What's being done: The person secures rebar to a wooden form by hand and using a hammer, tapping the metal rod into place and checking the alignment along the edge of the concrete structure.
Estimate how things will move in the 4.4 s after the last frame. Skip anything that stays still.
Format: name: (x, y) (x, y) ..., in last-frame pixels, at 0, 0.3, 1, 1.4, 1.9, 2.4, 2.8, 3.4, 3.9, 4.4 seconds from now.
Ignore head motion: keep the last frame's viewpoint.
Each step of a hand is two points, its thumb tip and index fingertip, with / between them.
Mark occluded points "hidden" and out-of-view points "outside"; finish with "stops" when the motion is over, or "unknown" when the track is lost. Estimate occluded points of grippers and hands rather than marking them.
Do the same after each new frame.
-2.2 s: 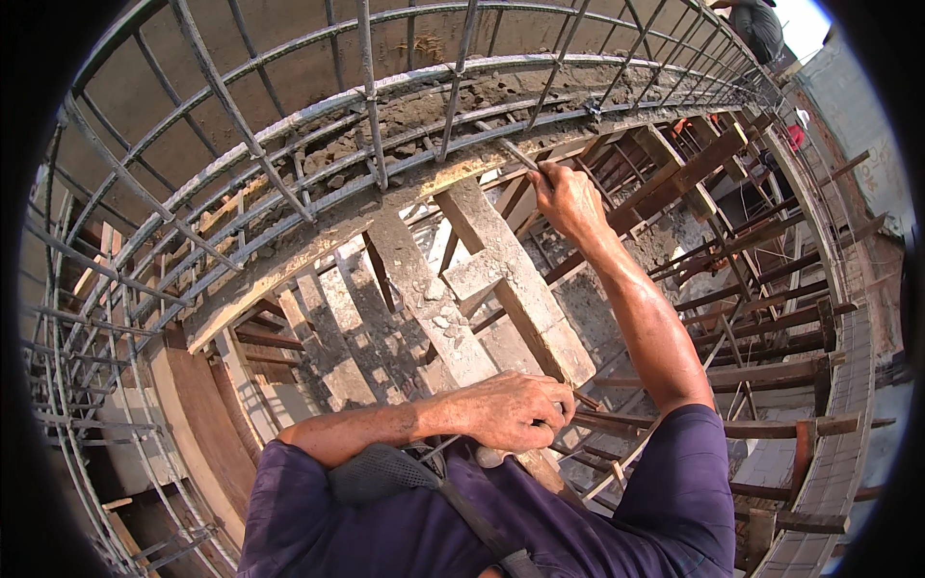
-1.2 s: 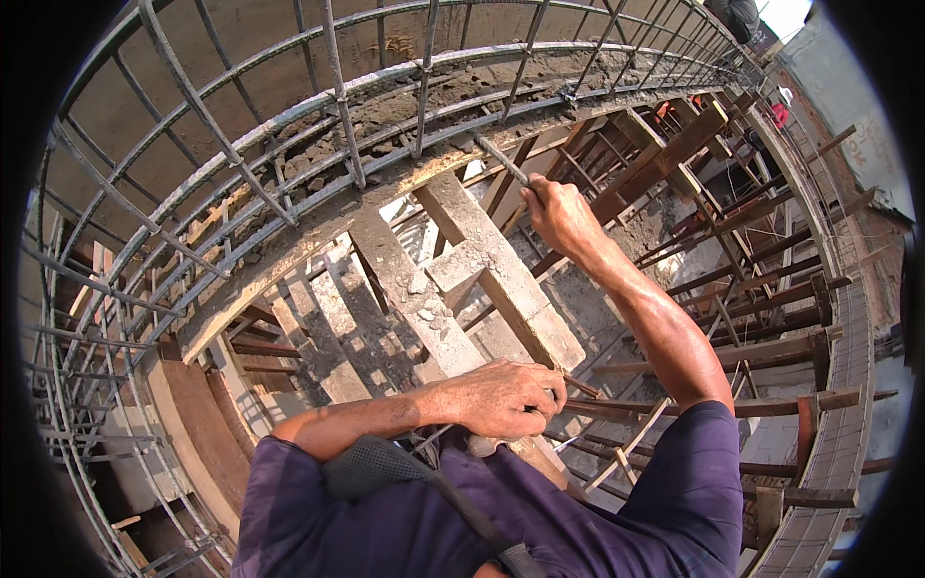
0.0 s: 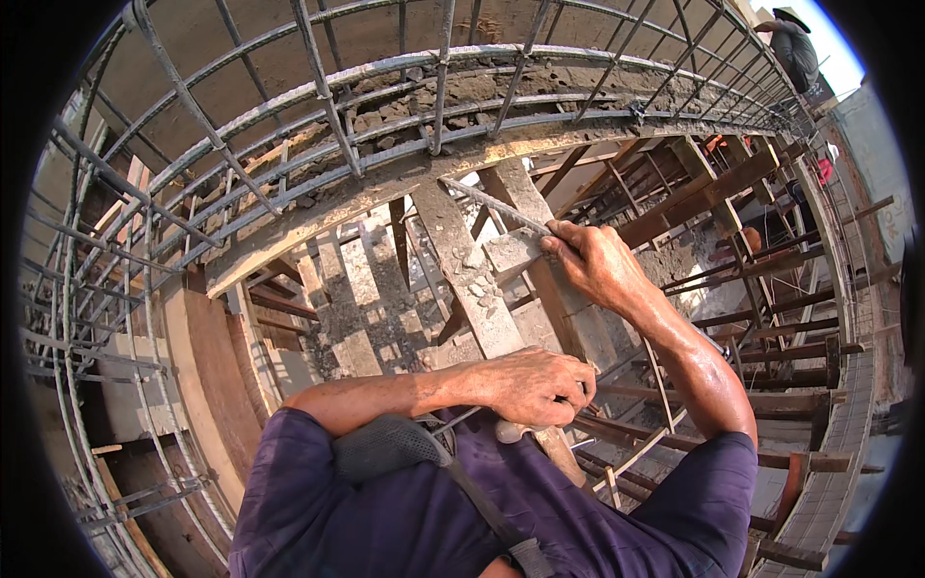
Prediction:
steel rebar chisel rod: (543, 231) (544, 188) (525, 186) (518, 218) (488, 245) (511, 256) (531, 254) (505, 245) (504, 254) (475, 258)
right hand: (553, 246)/(555, 230) (551, 205)/(557, 201) (536, 202)/(541, 195) (525, 229)/(529, 212) (497, 254)/(490, 230) (449, 182)/(447, 189) (463, 188)/(468, 181) (464, 212)/(471, 201) (470, 236)/(473, 218) (455, 266)/(457, 249)

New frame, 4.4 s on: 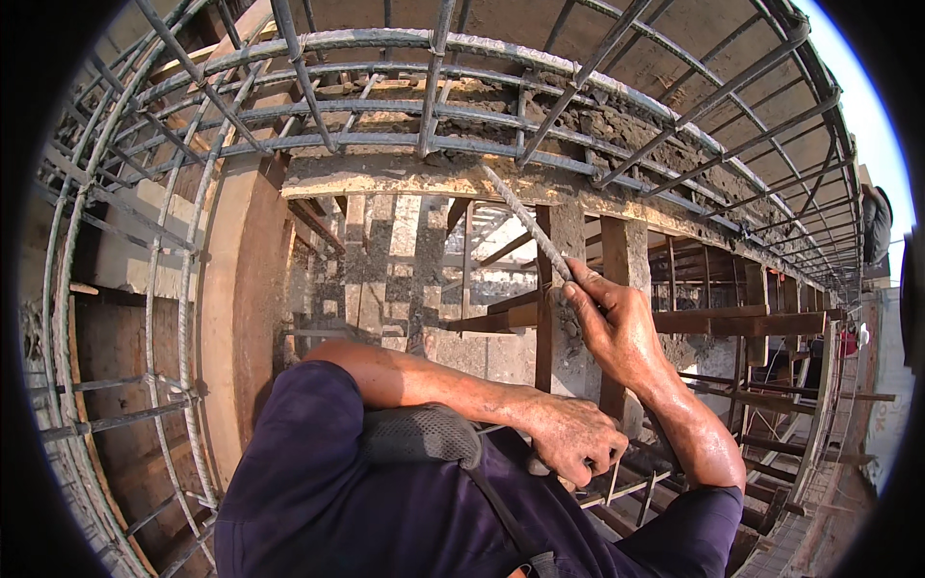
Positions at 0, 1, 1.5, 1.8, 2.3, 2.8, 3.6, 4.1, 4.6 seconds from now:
steel rebar chisel rod: (581, 296) (664, 356) (635, 293) (655, 284) (704, 286) (679, 363) (585, 459) (582, 466) (579, 403)
ball-peen hammer with wooden handle: (556, 474) (562, 483) (558, 485) (560, 484) (562, 487) (581, 490) (570, 477) (560, 479) (564, 465)
left hand: (577, 476)/(577, 472) (567, 467)/(568, 463) (559, 461)/(565, 461) (560, 463)/(564, 462) (557, 476)/(562, 466) (564, 490)/(587, 457) (576, 496)/(578, 486) (577, 488)/(603, 458) (568, 408)/(560, 347)
right hand: (564, 297)/(566, 278) (661, 338)/(658, 323) (645, 296)/(645, 285) (660, 293)/(660, 279) (694, 295)/(694, 286) (661, 385)/(679, 350) (555, 506)/(599, 430) (553, 502)/(573, 446) (565, 510)/(621, 443)

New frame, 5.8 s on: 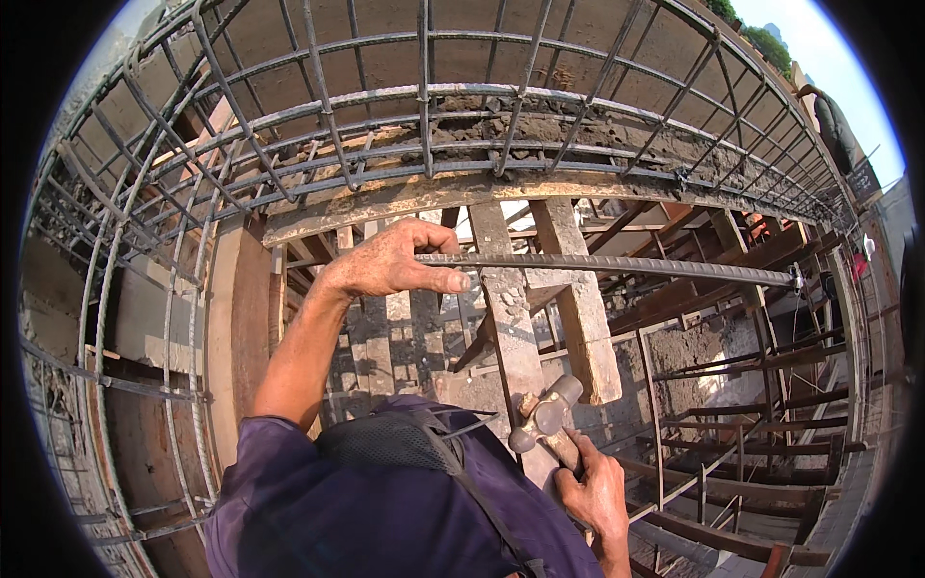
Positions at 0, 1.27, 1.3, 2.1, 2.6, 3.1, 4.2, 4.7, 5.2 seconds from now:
steel rebar chisel rod: (556, 262) (744, 242) (739, 229) (672, 202) (660, 204) (646, 193) (619, 263) (691, 280) (684, 233)
ball-peen hammer with wooden handle: (556, 436) (548, 433) (548, 433) (605, 436) (775, 432) (764, 423) (747, 472) (750, 486) (783, 513)
left hand: (471, 293)/(449, 278) (751, 256)/(736, 244) (748, 245)/(733, 234) (695, 201)/(657, 206) (686, 204)/(647, 215) (668, 180)/(634, 196) (666, 308)/(615, 291) (739, 315)/(685, 305) (725, 245)/(678, 249)
right hand: (568, 474)/(574, 436) (560, 469)/(564, 443) (560, 469)/(565, 443) (610, 471)/(609, 455) (755, 428)/(728, 438) (734, 416)/(715, 441) (716, 448)/(708, 477) (728, 464)/(713, 486) (773, 452)/(743, 474)

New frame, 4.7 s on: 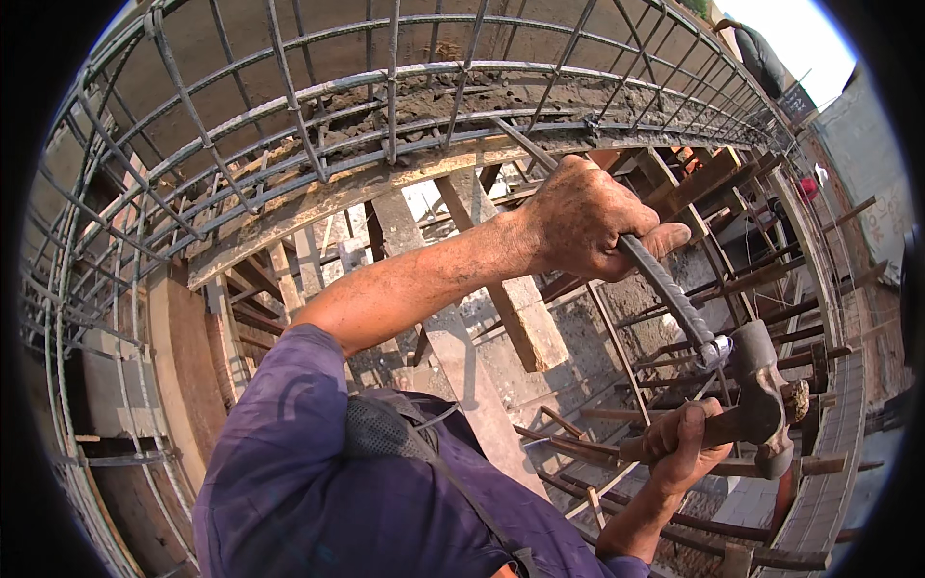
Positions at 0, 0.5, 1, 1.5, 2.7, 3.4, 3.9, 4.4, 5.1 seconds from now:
steel rebar chisel rod: (607, 224) (593, 177) (590, 182) (570, 184) (597, 173) (622, 257) (587, 249) (569, 246) (563, 240)
ball-peen hammer with wooden handle: (730, 423) (773, 450) (738, 386) (709, 362) (692, 364) (705, 382) (700, 443) (629, 375) (666, 414)
left hand: (669, 250)/(606, 252) (641, 180)/(591, 195) (635, 182)/(593, 198) (617, 172)/(570, 192) (658, 186)/(618, 195) (698, 344)/(662, 327) (642, 278)/(602, 275) (607, 245)/(577, 251) (601, 240)/(575, 246)
right hand: (699, 406)/(689, 430) (744, 388)/(715, 416) (730, 387)/(713, 420) (681, 368)/(685, 402) (657, 364)/(660, 397) (678, 378)/(671, 399) (674, 410)/(664, 430) (606, 377)/(604, 381) (627, 390)/(624, 408)

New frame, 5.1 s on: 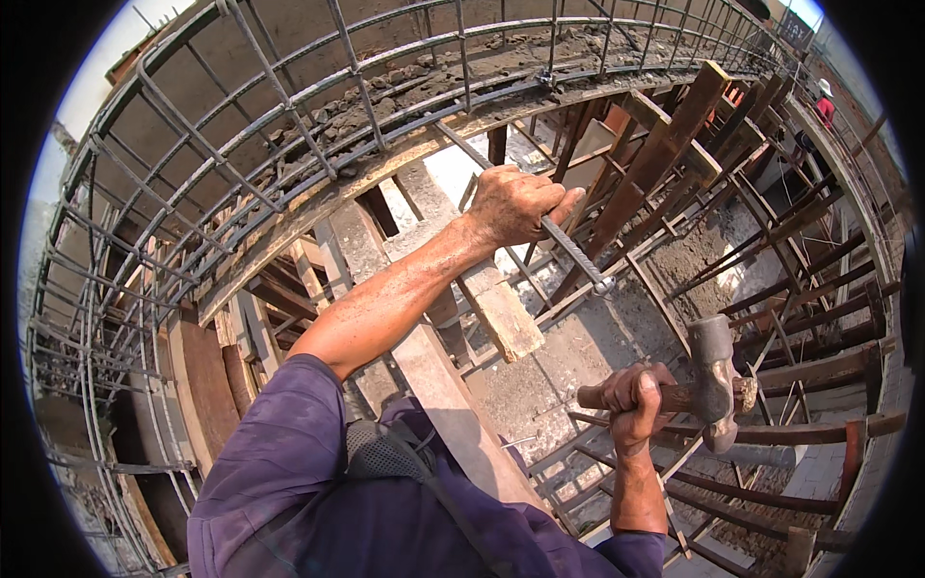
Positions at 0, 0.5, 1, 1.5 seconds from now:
ball-peen hammer with wooden handle: (685, 396) (638, 346) (622, 350) (647, 337)
left hand: (571, 196)/(543, 210) (573, 191)/(540, 209) (563, 204)/(532, 219) (578, 258)/(535, 237)
right hand: (631, 370)/(633, 392) (614, 349)/(613, 370) (594, 358)/(603, 365) (616, 341)/(620, 360)

